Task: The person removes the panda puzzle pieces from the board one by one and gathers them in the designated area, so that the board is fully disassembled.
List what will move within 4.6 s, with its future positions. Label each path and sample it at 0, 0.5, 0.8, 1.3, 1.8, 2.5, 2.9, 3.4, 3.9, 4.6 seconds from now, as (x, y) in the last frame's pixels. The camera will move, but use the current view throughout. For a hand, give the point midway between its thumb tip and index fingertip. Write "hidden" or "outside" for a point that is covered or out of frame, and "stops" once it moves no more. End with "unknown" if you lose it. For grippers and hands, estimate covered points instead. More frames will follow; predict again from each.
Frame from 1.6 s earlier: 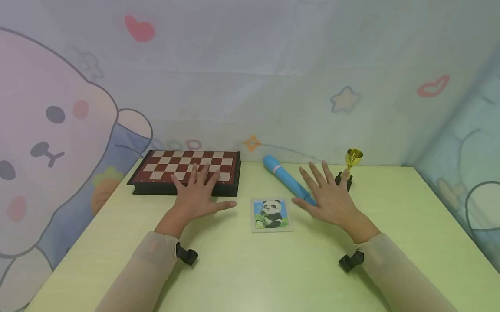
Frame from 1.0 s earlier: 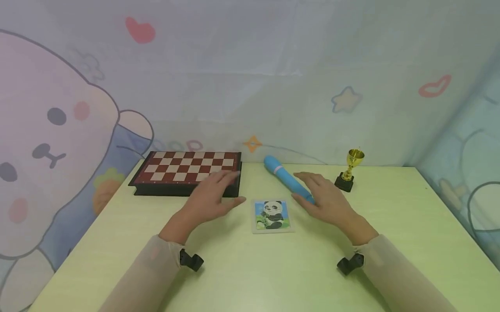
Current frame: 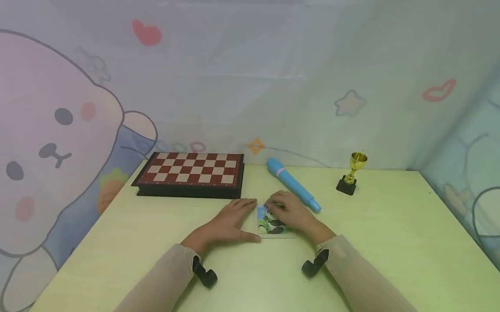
blue sky corner puzzle piece: (262, 211) (262, 211) (262, 210) (262, 209) (263, 208) (272, 210) (298, 216) stops
right hand: (264, 202) (264, 202) (261, 202) (260, 199) (259, 204) (268, 205) (292, 212) (296, 216) stops

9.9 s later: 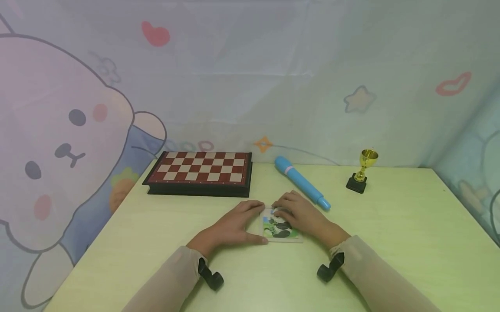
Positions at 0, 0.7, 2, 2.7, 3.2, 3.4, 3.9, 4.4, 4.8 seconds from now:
panda face puzzle piece: (277, 212) (278, 212) (281, 213) (323, 219) (331, 220) stops
right hand: (271, 207) (273, 210) (276, 211) (316, 217) (324, 216) (324, 215) (323, 215) stops

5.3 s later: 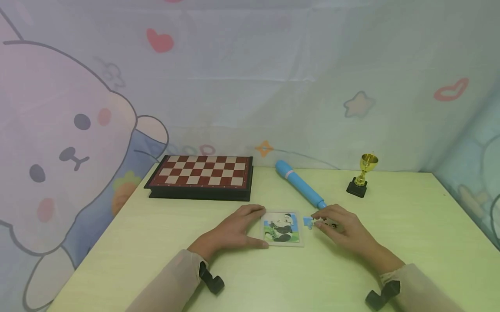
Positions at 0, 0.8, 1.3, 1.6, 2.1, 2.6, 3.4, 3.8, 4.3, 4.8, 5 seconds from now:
panda ear and sky corner puzzle piece: (292, 218) (292, 218) (294, 217) (294, 216) (294, 217) (293, 217) (292, 215) (294, 214) (308, 214) (319, 211) (322, 211)
right hand: (310, 217) (278, 214) (283, 216) (283, 217) (284, 217) (283, 217) (283, 214) (284, 213) (298, 211) (307, 210) (311, 210)

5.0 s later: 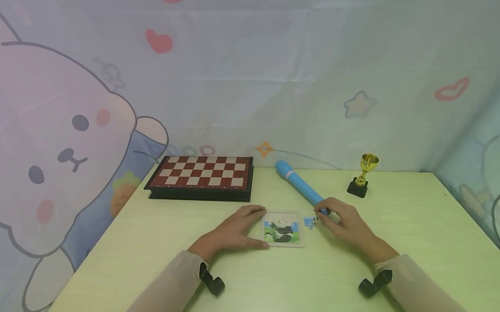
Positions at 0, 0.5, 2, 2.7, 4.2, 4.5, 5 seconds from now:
panda ear and sky corner puzzle piece: (323, 211) (331, 212) (348, 218) (349, 219) (348, 222) stops
right hand: (311, 210) (319, 210) (336, 212) (336, 214) (336, 215) (335, 212) (331, 206)

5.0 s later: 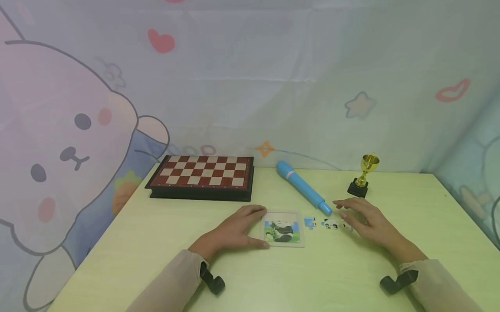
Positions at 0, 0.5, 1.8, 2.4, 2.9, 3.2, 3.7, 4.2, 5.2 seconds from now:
right hand: (332, 207) (303, 208) (264, 221) stops

